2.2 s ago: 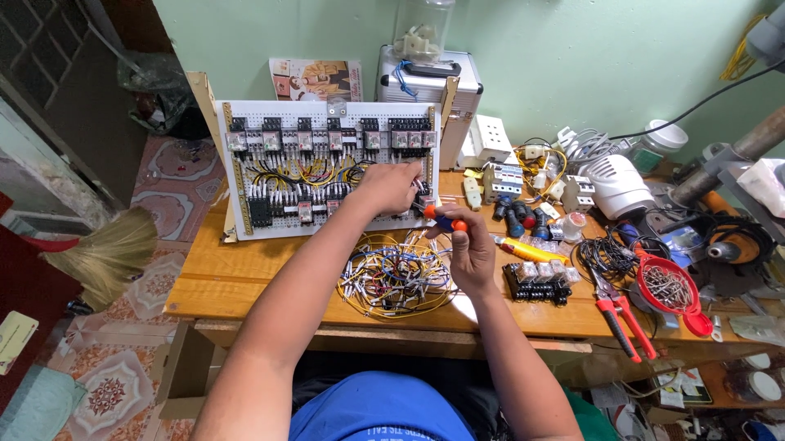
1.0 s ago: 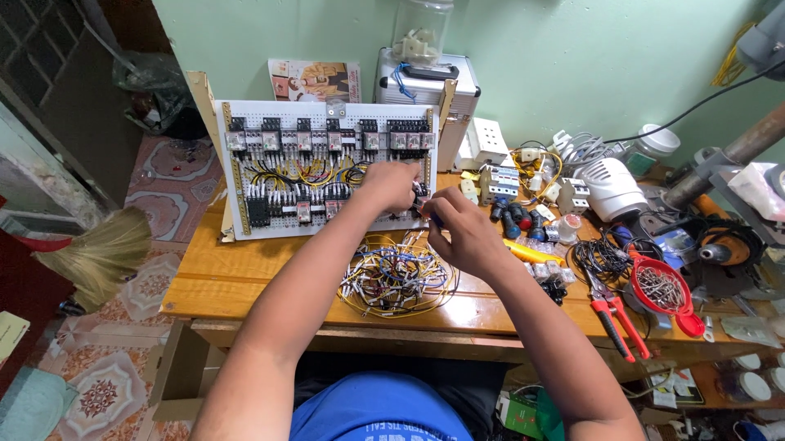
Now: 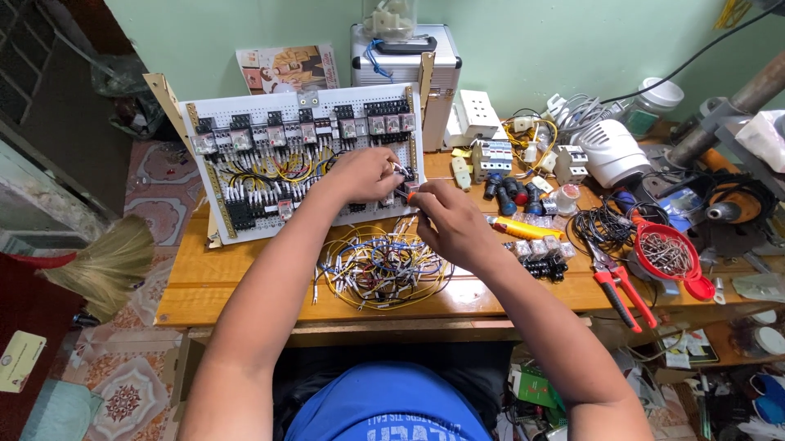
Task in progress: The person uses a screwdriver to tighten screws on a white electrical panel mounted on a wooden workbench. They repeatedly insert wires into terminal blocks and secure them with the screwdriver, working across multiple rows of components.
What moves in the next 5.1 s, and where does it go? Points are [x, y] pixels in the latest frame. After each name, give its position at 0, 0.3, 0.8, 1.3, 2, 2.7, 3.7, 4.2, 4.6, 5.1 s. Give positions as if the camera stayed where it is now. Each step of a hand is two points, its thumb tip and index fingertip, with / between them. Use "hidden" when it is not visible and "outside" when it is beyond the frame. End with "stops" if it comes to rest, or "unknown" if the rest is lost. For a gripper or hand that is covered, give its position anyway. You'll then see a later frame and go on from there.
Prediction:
orange and blue screwdriver: [416, 200] [415, 204] [407, 205] [404, 201] [393, 205] [407, 205] [405, 203] [409, 204] [412, 218] [414, 211]
left hand: [400, 179]/[390, 189] [382, 182]/[380, 185] [393, 175]/[396, 161] [393, 172]/[397, 161] [398, 176]/[399, 165] [391, 165]/[391, 162] [400, 180]/[393, 155] [394, 157]/[392, 157] stops
right hand: [421, 213]/[414, 204] [421, 220]/[415, 216] [417, 220]/[408, 219] [409, 212]/[403, 207] [398, 220]/[394, 216] [411, 216]/[404, 208] [411, 217]/[402, 208] [410, 218]/[404, 209] [398, 226]/[395, 214] [408, 228]/[421, 204]

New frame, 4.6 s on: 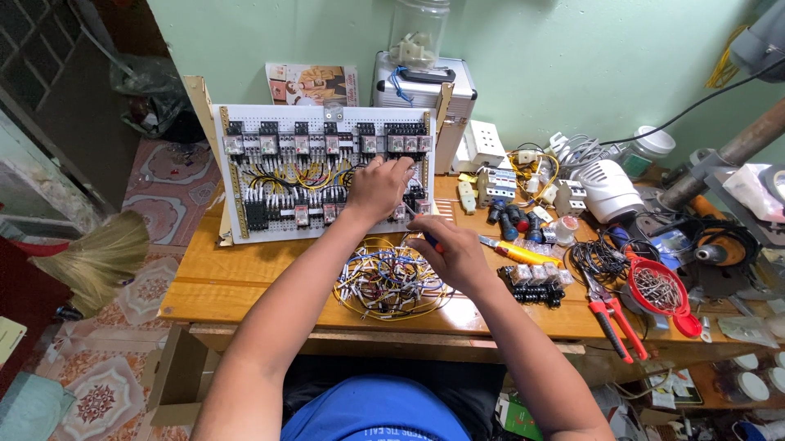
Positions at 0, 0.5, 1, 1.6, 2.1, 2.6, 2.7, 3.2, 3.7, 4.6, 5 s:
orange and blue screwdriver: [424, 233] [427, 226] [429, 221] [429, 218] [431, 218] [429, 219] [429, 220] [432, 218] [433, 217] [430, 217] [424, 219]
short yellow wire with white ends: [406, 178] [397, 177] [392, 187] [390, 189] [390, 193] [389, 189] [389, 189] [388, 189] [393, 179] [398, 180] [399, 180]
left hand: [411, 171]/[408, 166] [409, 176]/[407, 170] [401, 172]/[402, 167] [393, 162]/[396, 164] [402, 165]/[396, 170] [396, 163]/[397, 161] [397, 163]/[397, 160] [392, 161]/[397, 162] [405, 173]/[404, 162] [392, 189]/[409, 168] [393, 190]/[409, 169]
right hand: [410, 239]/[408, 228] [420, 241]/[433, 220] [435, 235]/[442, 216] [450, 228]/[434, 212] [452, 227]/[441, 215] [442, 232]/[439, 217] [439, 234]/[442, 219] [440, 231]/[443, 216] [446, 231]/[441, 216] [427, 223]/[434, 213] [423, 231]/[427, 216]

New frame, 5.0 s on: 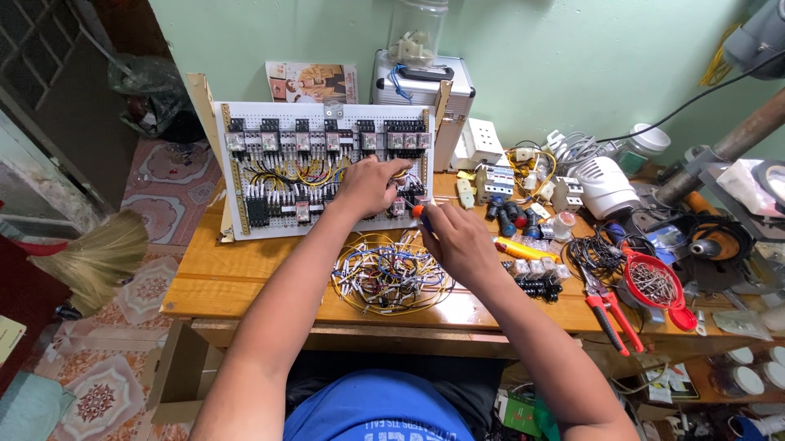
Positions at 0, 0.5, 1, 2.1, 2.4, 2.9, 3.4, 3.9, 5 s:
left hand: [391, 187]/[407, 167] [390, 185]/[406, 168] [397, 177]/[406, 172] [393, 175]/[411, 177] [387, 172]/[412, 177] [383, 173]/[411, 173] [405, 173]/[412, 172] [411, 181]/[411, 171] [396, 177]/[409, 166]

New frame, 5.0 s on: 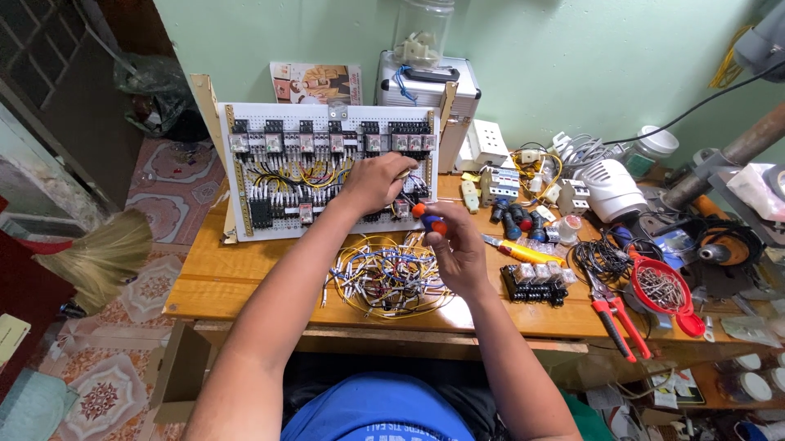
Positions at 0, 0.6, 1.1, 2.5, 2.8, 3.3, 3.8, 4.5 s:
left hand: [402, 179]/[414, 167] [403, 169]/[410, 164] [402, 169]/[409, 165] [387, 185]/[408, 171] [396, 187]/[409, 171] [390, 184]/[415, 174] [398, 177]/[413, 175] [386, 185]/[413, 175]
right hand: [430, 233]/[430, 211] [439, 232]/[429, 214] [426, 228]/[438, 208] [415, 225]/[418, 214] [414, 224]/[412, 217] [407, 208]/[406, 204] [412, 217]/[407, 206] [432, 223]/[417, 212]

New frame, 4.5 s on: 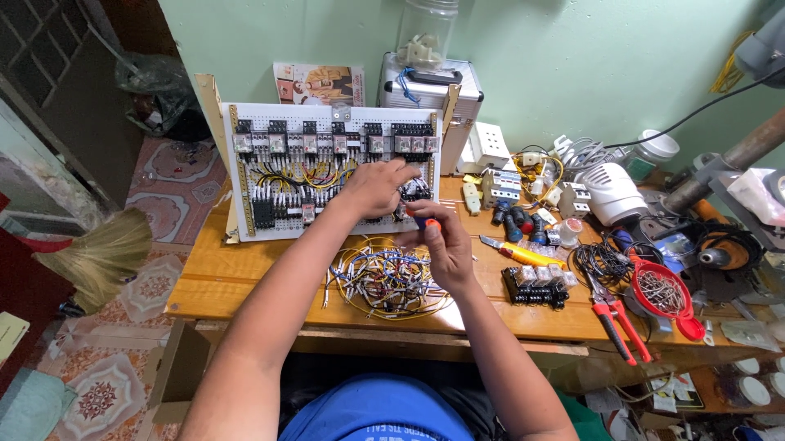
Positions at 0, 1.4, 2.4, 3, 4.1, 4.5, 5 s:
orange and blue screwdriver: [421, 220] [419, 217] [418, 218] [415, 216] [416, 217] [435, 209] [433, 208]
left hand: [387, 186]/[415, 177] [403, 178]/[417, 175] [404, 179]/[417, 175] [403, 182]/[417, 176] [404, 176]/[416, 173] stops
right hand: [433, 225]/[419, 213] [431, 231]/[428, 213] [424, 230]/[427, 213] [419, 233]/[423, 218] [416, 232]/[426, 214] [439, 226]/[448, 210] [437, 221]/[446, 206]

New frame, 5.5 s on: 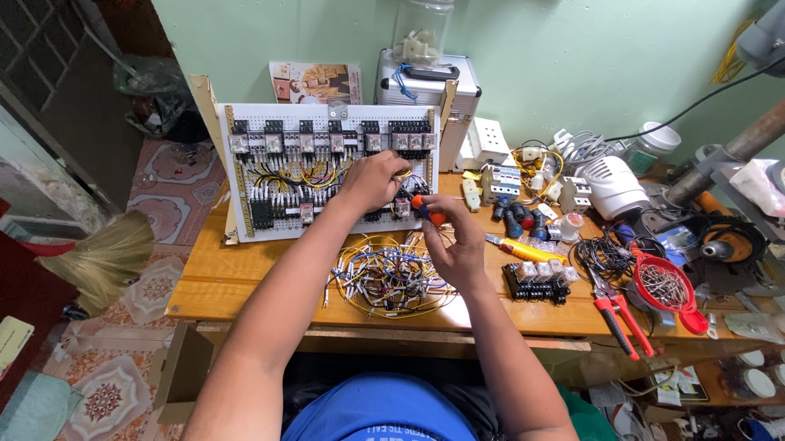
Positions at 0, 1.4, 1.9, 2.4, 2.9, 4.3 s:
right hand: [422, 221]/[428, 207] [417, 201]/[419, 190] [408, 213]/[407, 203] [418, 215]/[412, 209] [434, 211]/[412, 203] [447, 216]/[435, 199]

